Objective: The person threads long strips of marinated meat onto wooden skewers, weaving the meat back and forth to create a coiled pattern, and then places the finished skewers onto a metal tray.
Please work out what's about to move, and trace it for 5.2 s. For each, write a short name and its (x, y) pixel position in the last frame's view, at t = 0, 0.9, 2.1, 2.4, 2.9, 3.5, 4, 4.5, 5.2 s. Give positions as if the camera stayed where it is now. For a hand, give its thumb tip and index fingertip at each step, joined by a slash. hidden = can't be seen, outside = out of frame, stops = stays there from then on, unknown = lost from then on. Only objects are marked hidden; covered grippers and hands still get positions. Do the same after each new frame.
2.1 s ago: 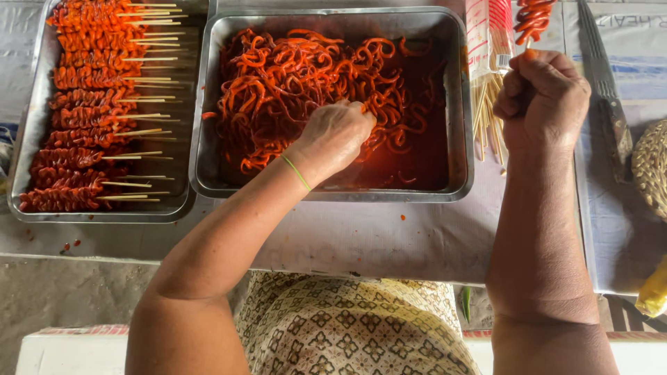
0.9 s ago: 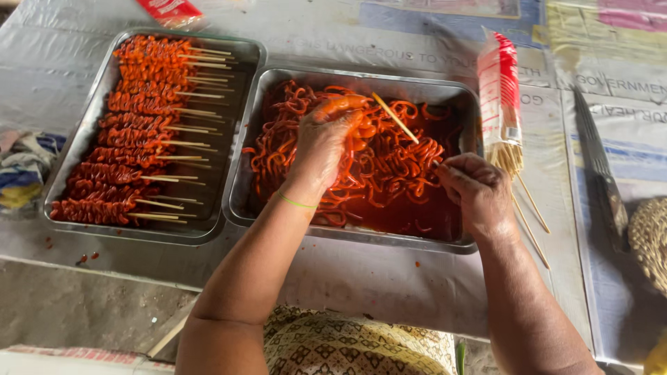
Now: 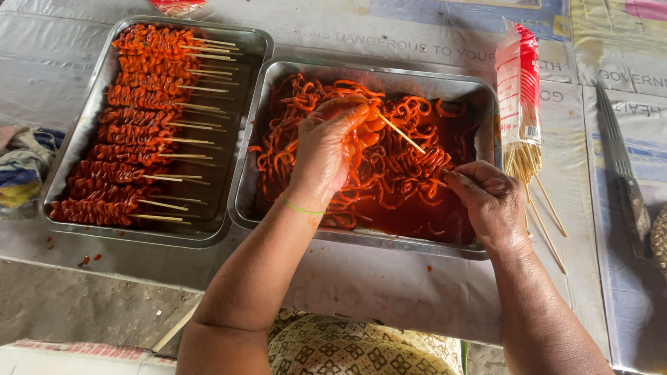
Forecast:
wooden skewer with coiled meat: (420, 150) (437, 138) (420, 149) (434, 142) (427, 146) (420, 146) (432, 140) (427, 146) (420, 147)
long strip of red marinated meat: (367, 127) (381, 130) (386, 129) (395, 123) (382, 128) (381, 123) (399, 120) (389, 129) (391, 125)
left hand: (358, 108)/(361, 100) (372, 115)/(379, 112) (381, 122)/(382, 116) (382, 127)/(388, 119) (368, 114)/(373, 104) (375, 116)/(380, 107) (379, 124)/(384, 117) (367, 116)/(371, 106) (380, 124)/(384, 115)
right hand: (452, 176)/(450, 176) (470, 167)/(471, 165) (453, 173)/(456, 173) (467, 168)/(469, 166) (464, 169)/(472, 166) (448, 171)/(451, 168) (463, 168)/(466, 164) (461, 171)/(468, 166) (448, 173)/(453, 169)

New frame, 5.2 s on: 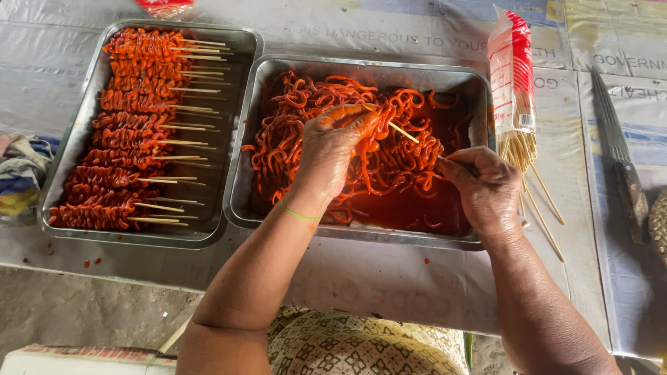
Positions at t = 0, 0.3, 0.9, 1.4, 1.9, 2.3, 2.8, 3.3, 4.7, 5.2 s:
wooden skewer with coiled meat: (414, 140) (425, 131) (425, 141) (419, 141) (415, 141) (411, 140) (428, 128) (422, 138) (409, 140) (426, 136)
long strip of red marinated meat: (382, 119) (397, 111) (386, 125) (383, 124) (381, 120) (379, 119) (399, 107) (389, 123) (391, 128) (403, 126)
left hand: (371, 118)/(375, 108) (378, 123)/(383, 118) (359, 111)/(362, 103) (365, 114)/(367, 104) (362, 112)/(365, 100) (367, 115)/(371, 104) (373, 120)/(379, 110) (360, 113)/(364, 100) (383, 126)/(386, 117) (365, 115)/(371, 108)
right hand: (443, 165)/(448, 161) (459, 157)/(457, 155) (460, 162)/(467, 158) (454, 164)/(461, 160) (447, 165)/(453, 162) (441, 166)/(446, 165) (461, 157)/(461, 156) (460, 163)/(468, 160) (444, 168)/(442, 166) (470, 159)/(470, 157)

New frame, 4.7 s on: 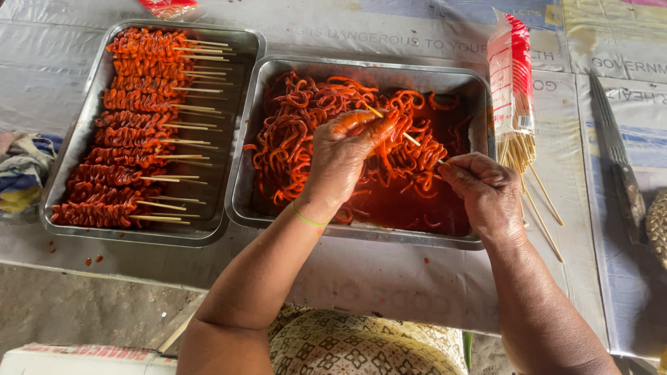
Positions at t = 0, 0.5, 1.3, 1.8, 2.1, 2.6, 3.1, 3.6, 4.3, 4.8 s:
wooden skewer with coiled meat: (411, 140) (427, 136) (422, 138) (439, 125) (429, 135) (423, 138) (414, 139) (419, 137) (431, 127) (424, 137)
long strip of red marinated meat: (393, 128) (405, 125) (400, 128) (418, 111) (406, 126) (401, 128) (394, 123) (398, 121) (410, 112) (399, 125)
left hand: (385, 125)/(388, 117) (367, 114)/(374, 108) (370, 117)/(373, 109) (387, 130)/(396, 122) (367, 113)/(374, 107) (367, 115)/(371, 107) (377, 120)/(378, 112) (378, 120)/(388, 108) (379, 129)/(387, 118) (367, 116)/(370, 110)
right hand: (445, 168)/(443, 166) (471, 159)/(471, 158) (459, 162)/(461, 160) (471, 156)/(475, 154) (467, 160)/(476, 157) (461, 162)/(473, 161) (446, 163)/(460, 166) (451, 161)/(464, 167) (466, 158)/(466, 155) (464, 162)/(472, 157)

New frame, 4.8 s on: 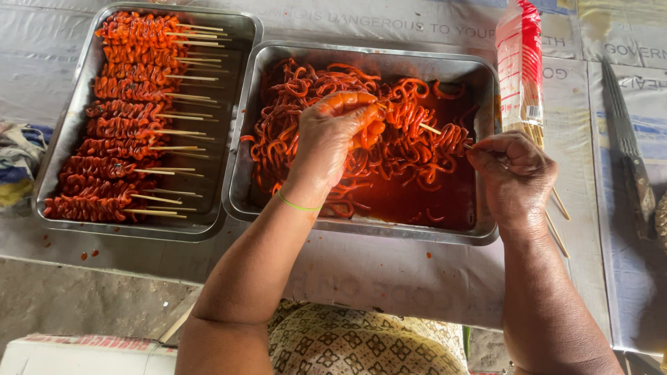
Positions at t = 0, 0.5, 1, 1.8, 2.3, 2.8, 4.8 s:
wooden skewer with coiled meat: (428, 128) (421, 131) (417, 131) (415, 143) (412, 137) (410, 138) (575, 74)
long strip of red marinated meat: (402, 116) (395, 118) (394, 116) (407, 135) (417, 140) (416, 141) (578, 65)
left hand: (369, 106)/(372, 99) (367, 103)/(370, 95) (372, 106)/(373, 93) (404, 135)/(407, 122) (374, 109)/(380, 95) (401, 137)/(406, 123) (446, 42)/(443, 47)
right hand: (470, 154)/(478, 149) (464, 154)/(475, 150) (453, 156)/(456, 152) (444, 167)/(444, 165) (447, 165)/(447, 165) (446, 166)/(448, 164) (572, 129)/(570, 140)

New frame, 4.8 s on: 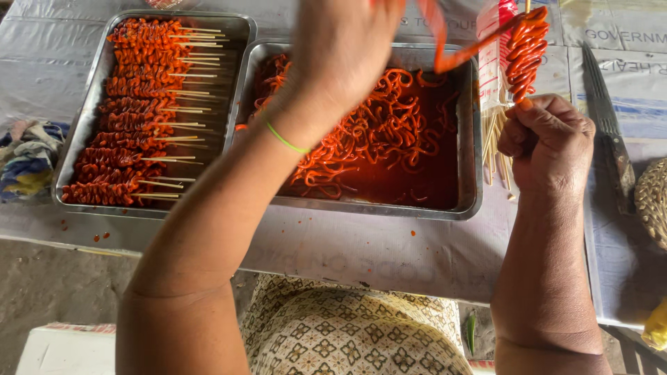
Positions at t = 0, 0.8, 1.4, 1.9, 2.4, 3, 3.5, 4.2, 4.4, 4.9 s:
wooden skewer with coiled meat: (526, 50) (666, 79) (596, 46) (623, 39) (589, 59) (403, 115) (411, 120) (412, 119) (412, 117) (399, 120)
long strip of red marinated meat: (527, 42) (570, 42) (599, 42) (626, 35) (590, 54) (410, 119) (411, 120) (418, 120) (416, 119) (403, 121)
long strip of red marinated meat: (448, 60) (525, 95) (424, 68) hidden hidden (376, 113) (364, 114) (361, 108) (357, 106) (353, 104)
left hand: (399, 22)/(399, 27) (365, 99)/(362, 105) (368, 0)/(364, 10) unknown
right hand: (528, 102)/(527, 112) (651, 104)/(630, 123) (583, 96)/(580, 111) (597, 93)/(591, 109) (585, 91)/(577, 108) (446, 139)/(443, 141) (452, 134)/(452, 130) (456, 129)/(464, 130) (456, 130)/(461, 131) (435, 138)/(440, 133)

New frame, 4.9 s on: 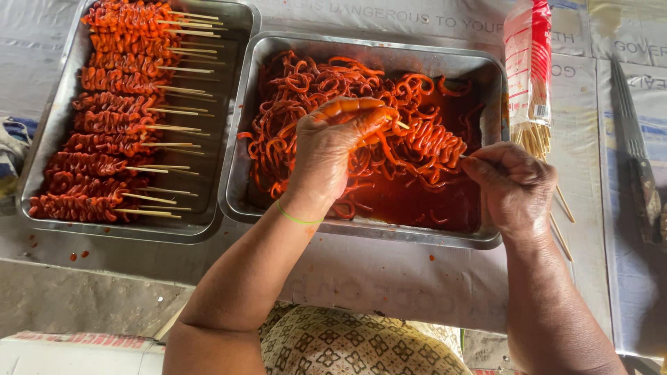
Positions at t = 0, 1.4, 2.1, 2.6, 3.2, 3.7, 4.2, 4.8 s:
wooden skewer with coiled meat: (427, 139) (434, 135) (425, 132) (429, 134) (449, 130) (466, 126) (443, 143) (439, 145)
long strip of red marinated meat: (431, 141) (442, 138) (430, 135) (434, 138) (455, 134) (471, 130) (452, 147) (449, 150)
long strip of red marinated meat: (386, 127) (385, 124) (382, 118) (419, 128) (399, 104) (416, 125) (401, 132) (403, 134)
left hand: (375, 115)/(376, 103) (365, 108)/(373, 101) (373, 109)/(378, 97) (409, 123)/(424, 108) (419, 125)/(421, 110) (394, 126)/(405, 123) (380, 122)/(384, 113) (382, 127)/(384, 115)
right hand: (469, 162)/(474, 157) (485, 155)/(491, 154) (466, 157)/(471, 153) (430, 165)/(430, 160) (401, 168)/(396, 167) (504, 165)/(502, 168) (495, 171)/(498, 166) (487, 173)/(492, 170)

